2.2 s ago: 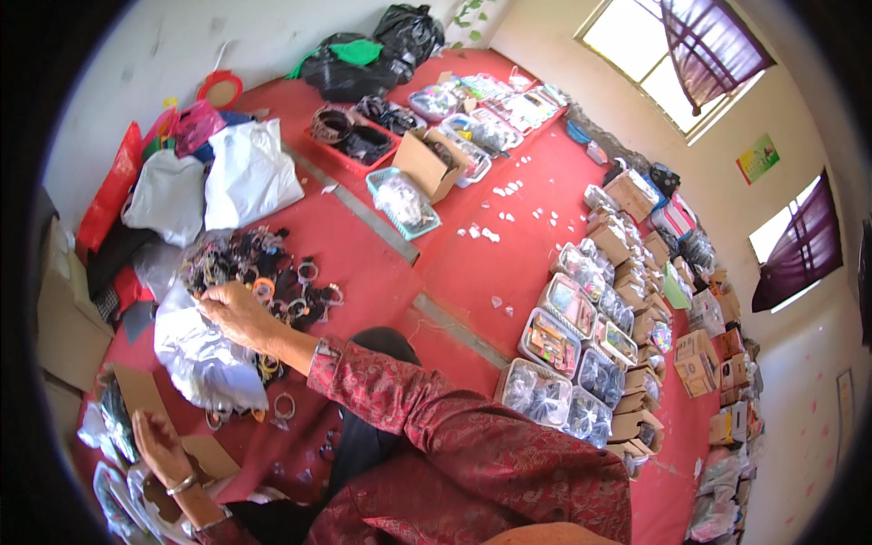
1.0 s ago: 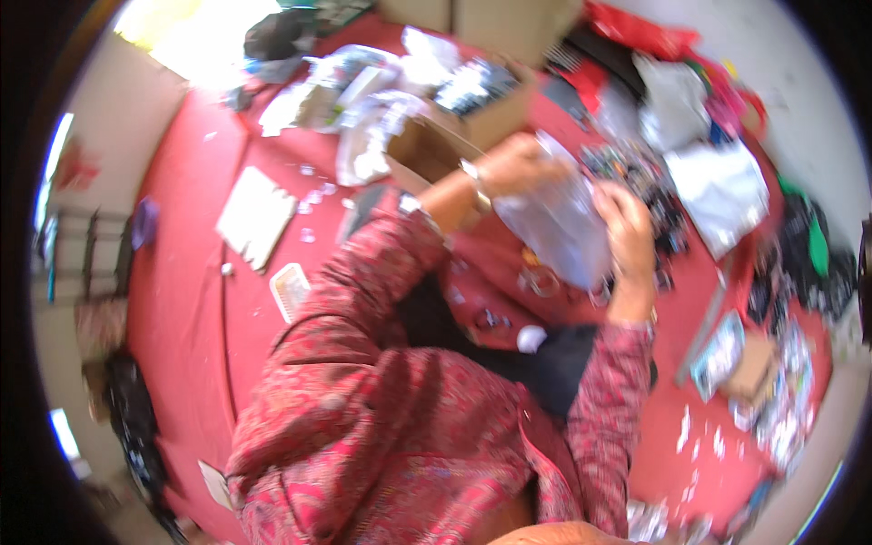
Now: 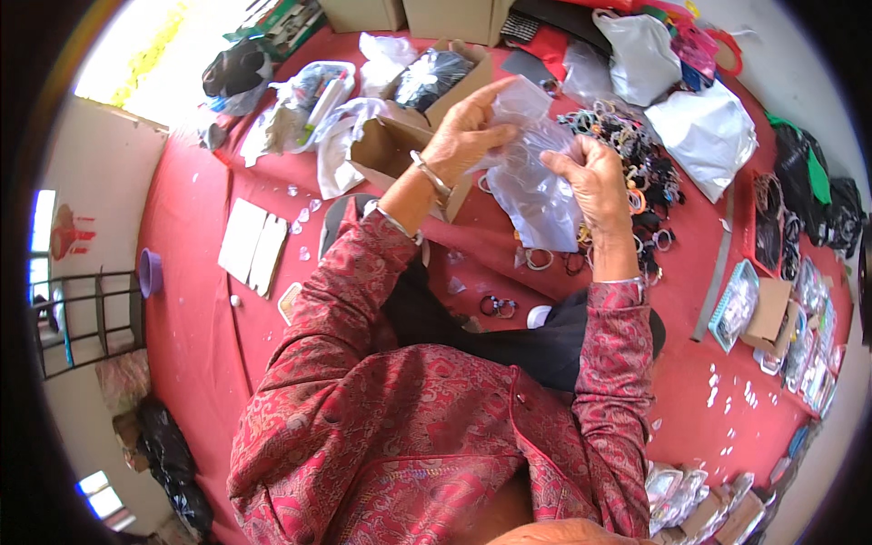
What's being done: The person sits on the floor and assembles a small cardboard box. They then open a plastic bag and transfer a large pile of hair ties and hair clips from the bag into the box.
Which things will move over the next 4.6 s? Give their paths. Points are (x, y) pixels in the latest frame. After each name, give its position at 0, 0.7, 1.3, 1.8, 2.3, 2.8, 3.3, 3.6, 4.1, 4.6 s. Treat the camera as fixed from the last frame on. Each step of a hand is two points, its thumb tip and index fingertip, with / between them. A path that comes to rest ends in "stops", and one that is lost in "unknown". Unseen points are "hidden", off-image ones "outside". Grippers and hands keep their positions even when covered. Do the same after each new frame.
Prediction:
translucent plastic bag: (531, 170) (547, 190) (537, 157) (549, 154) (568, 139) (575, 157) (555, 206) (541, 177) (556, 129) (565, 165)
left hand: (518, 132)/(521, 88) (538, 134)/(533, 153) (536, 139)/(547, 170) (529, 136)/(537, 153) (503, 130)/(499, 133) (497, 167)/(487, 149) (543, 168)/(529, 151) (478, 126)/(497, 109) (492, 129)/(509, 101) (482, 148)/(488, 131)
right hand: (546, 155)/(568, 169) (577, 144)/(593, 159) (539, 149)/(547, 154) (545, 147)/(557, 160) (629, 143)/(633, 146) (646, 143)/(651, 156) (560, 141)/(569, 145) (570, 168)/(581, 157) (607, 165)/(600, 149) (641, 168)/(642, 165)

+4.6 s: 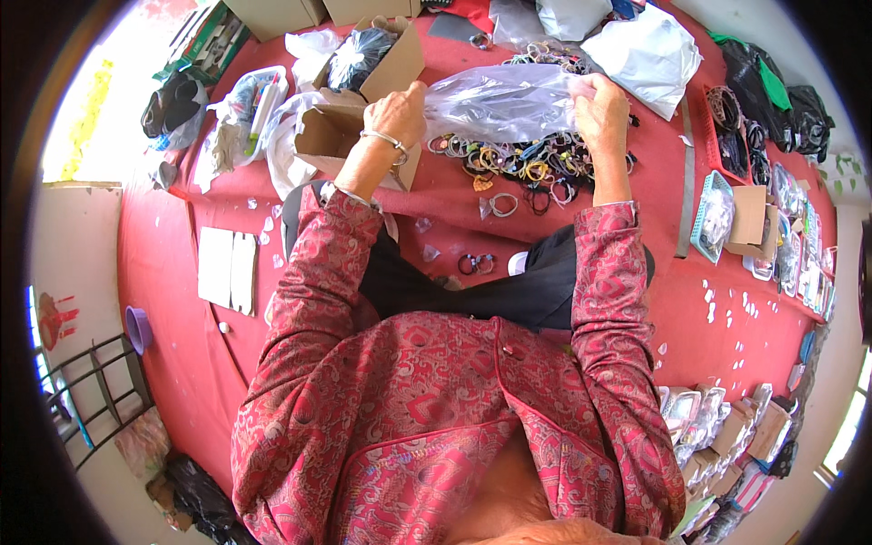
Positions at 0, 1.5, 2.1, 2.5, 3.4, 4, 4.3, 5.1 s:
translucent plastic bag: (501, 104) (503, 161) (500, 120) (471, 173) (462, 192) (471, 172) (459, 109) (349, 66)
small empty cardboard box: (341, 139) (341, 139) (341, 139) (341, 139) (341, 139) (341, 139) (341, 139) (364, 142)
left hand: (416, 107)/(419, 91) (461, 136)/(427, 147) (431, 139)/(429, 82) (437, 157)/(451, 118) (426, 180)/(445, 155) (428, 145)/(446, 119) (409, 91)/(413, 59) (314, 59)/(289, 38)
right hand: (577, 89)/(578, 86) (556, 139)/(564, 137) (589, 100)/(596, 110) (473, 138)/(479, 143) (476, 190)/(476, 171) (496, 167)/(491, 168) (560, 92)/(553, 101) (394, 141)/(431, 139)

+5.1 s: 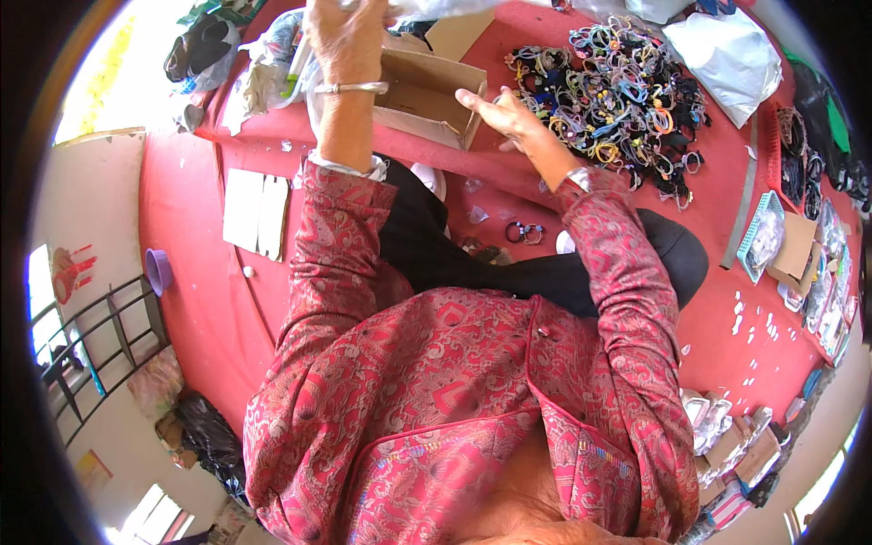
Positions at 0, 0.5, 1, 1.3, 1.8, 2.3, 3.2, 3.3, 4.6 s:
translucent plastic bag: (422, 8) (406, 5) (390, 3) (455, 17) (538, 69) (521, 106) (551, 120) (550, 119) (492, 119)
small empty cardboard box: (425, 95) (429, 95) (559, 108) (738, 164) (741, 217) stops
pale hair ties: (567, 182) (567, 182) (567, 182) (567, 182) (567, 182) (567, 182) (562, 181) (561, 180) (526, 237)
left hand: outside (349, 14)/outside (363, 1)/outside (430, 17)/outside (503, 74)/(486, 24) (473, 110)/(469, 84) (462, 68)/(450, 41) (460, 67)/(448, 40) (439, 63)/(429, 37)
right hand: (462, 99)/(500, 100) (463, 120)/(465, 118) (621, 154)/(618, 152) (751, 217)/(745, 208) (747, 249)/(734, 252) (739, 254)/(725, 248) (569, 168)/(572, 162) (568, 166)/(571, 161) (531, 238)/(528, 233)

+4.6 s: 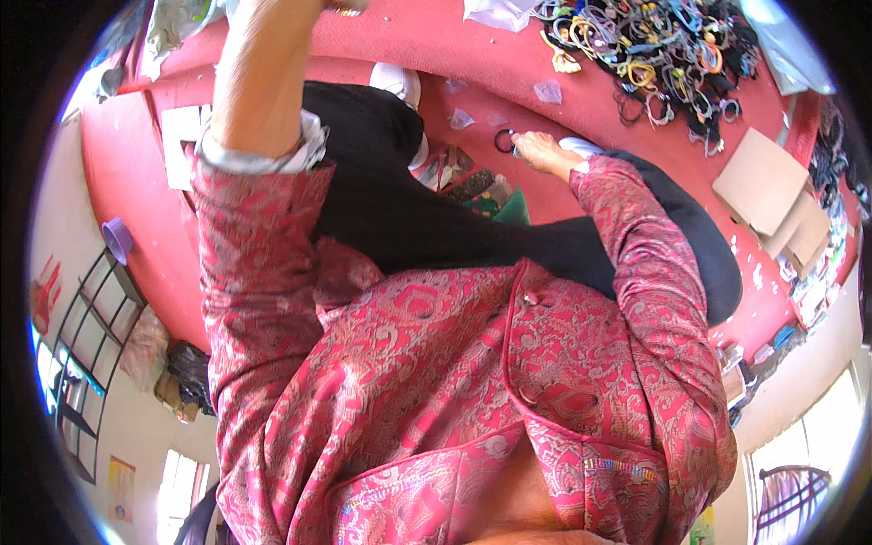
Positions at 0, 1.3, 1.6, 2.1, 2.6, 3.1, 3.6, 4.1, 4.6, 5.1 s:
translucent plastic bag: (501, 12) outside outside outside outside outside (489, 3) (478, 19) (483, 13) (459, 6)
pale hair ties: (518, 147) (503, 170) (647, 40) (692, 38) (682, 21) (707, 42) (700, 4) (749, 31) (729, 16) (584, 33)
dark beaded hair ties: (508, 140) (505, 174) (636, 43) hidden hidden hidden hidden hidden hidden hidden
right hand: (524, 149)/(520, 143) (505, 165)/(505, 162) (644, 37)/(630, 20) (681, 33)/(676, 30) (674, 14)/(672, 11) (704, 27)/(703, 28) outside (741, 13)/(732, 9) outside (595, 21)/(600, 20)

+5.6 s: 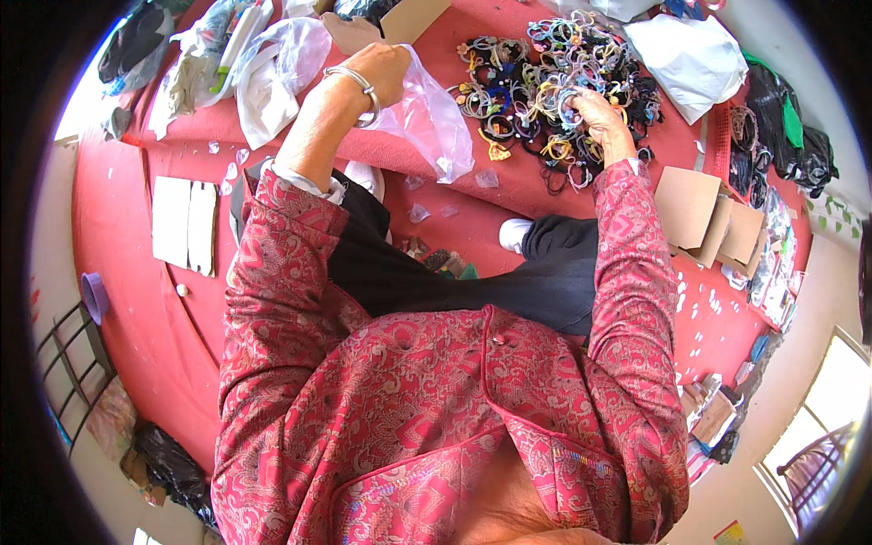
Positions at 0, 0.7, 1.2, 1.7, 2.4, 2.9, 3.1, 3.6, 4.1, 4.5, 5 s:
translucent plastic bag: (429, 120) (440, 118) (490, 110) (440, 116) (429, 105) (429, 101) (411, 96) (417, 92) stops
pale hair ties: (572, 108) (604, 77) (582, 75) (450, 101) (445, 105) (434, 107) (434, 107) (434, 107) (434, 107) (434, 107) hidden
bunch of lilac and blue hair ties: hidden hidden hidden hidden hidden hidden hidden hidden (600, 91) (579, 78) (628, 87)
left hand: (388, 80)/(390, 71) (425, 83)/(423, 61) (448, 99)/(440, 66) (429, 102)/(424, 88) (372, 106)/(376, 77) (359, 75)/(368, 53) (354, 84)/(359, 62) (501, 106)/(500, 97) (490, 187)/(487, 183) (489, 184)/(485, 181) (519, 171)/(519, 157)
right hand: (563, 98)/(555, 96) (618, 64)/(593, 56) (606, 45)/(575, 36) (449, 91)/(445, 84) (486, 126)/(473, 126) (617, 72)/(605, 76) (571, 83)/(562, 85) (483, 140)/(485, 122) (599, 89)/(596, 90) (583, 101)/(577, 89) (637, 87)/(628, 85)

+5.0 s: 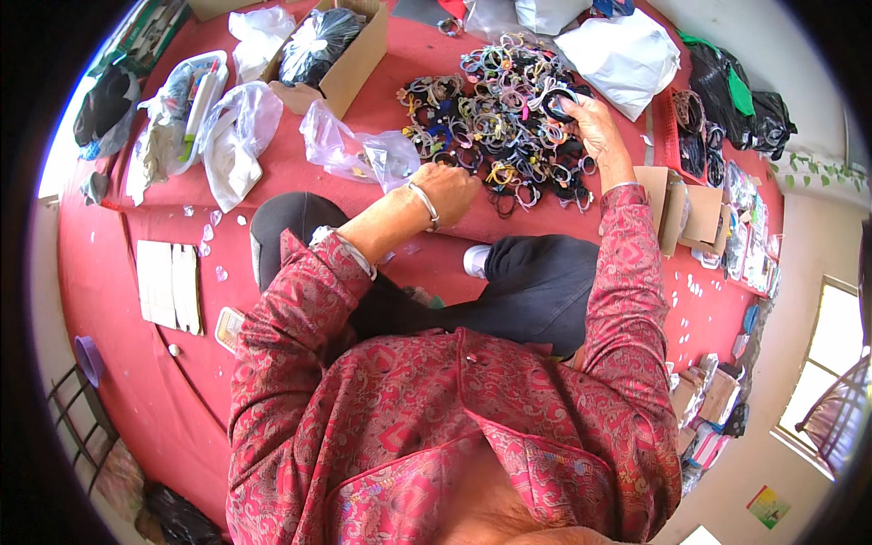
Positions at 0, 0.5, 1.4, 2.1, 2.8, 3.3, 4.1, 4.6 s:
translucent plastic bag: (358, 149) (358, 149) (358, 149) (358, 149) (358, 149) (338, 145) (363, 167) (364, 159)
bunch of lilac and blue hair ties: (556, 104) (497, 117) (452, 108) (466, 149) (396, 96) (365, 148) (369, 160) (369, 160)
thick black hair tie: (559, 105) (516, 122) (515, 84) hidden hidden hidden hidden hidden
left hand: (461, 205)/(460, 191) (466, 94)/(477, 99) (439, 105)/(453, 99) (444, 128)/(473, 135) (323, 83)/(339, 79) (310, 141)/(300, 136) (321, 128)/(302, 105) (447, 266)/(443, 251)
right hand: (564, 101)/(556, 101) (517, 111)/(500, 106) (537, 79)/(537, 71) (468, 159)/(457, 142) (406, 91)/(401, 87) (368, 143)/(361, 141) (367, 142)/(367, 150) (493, 126)/(508, 121)

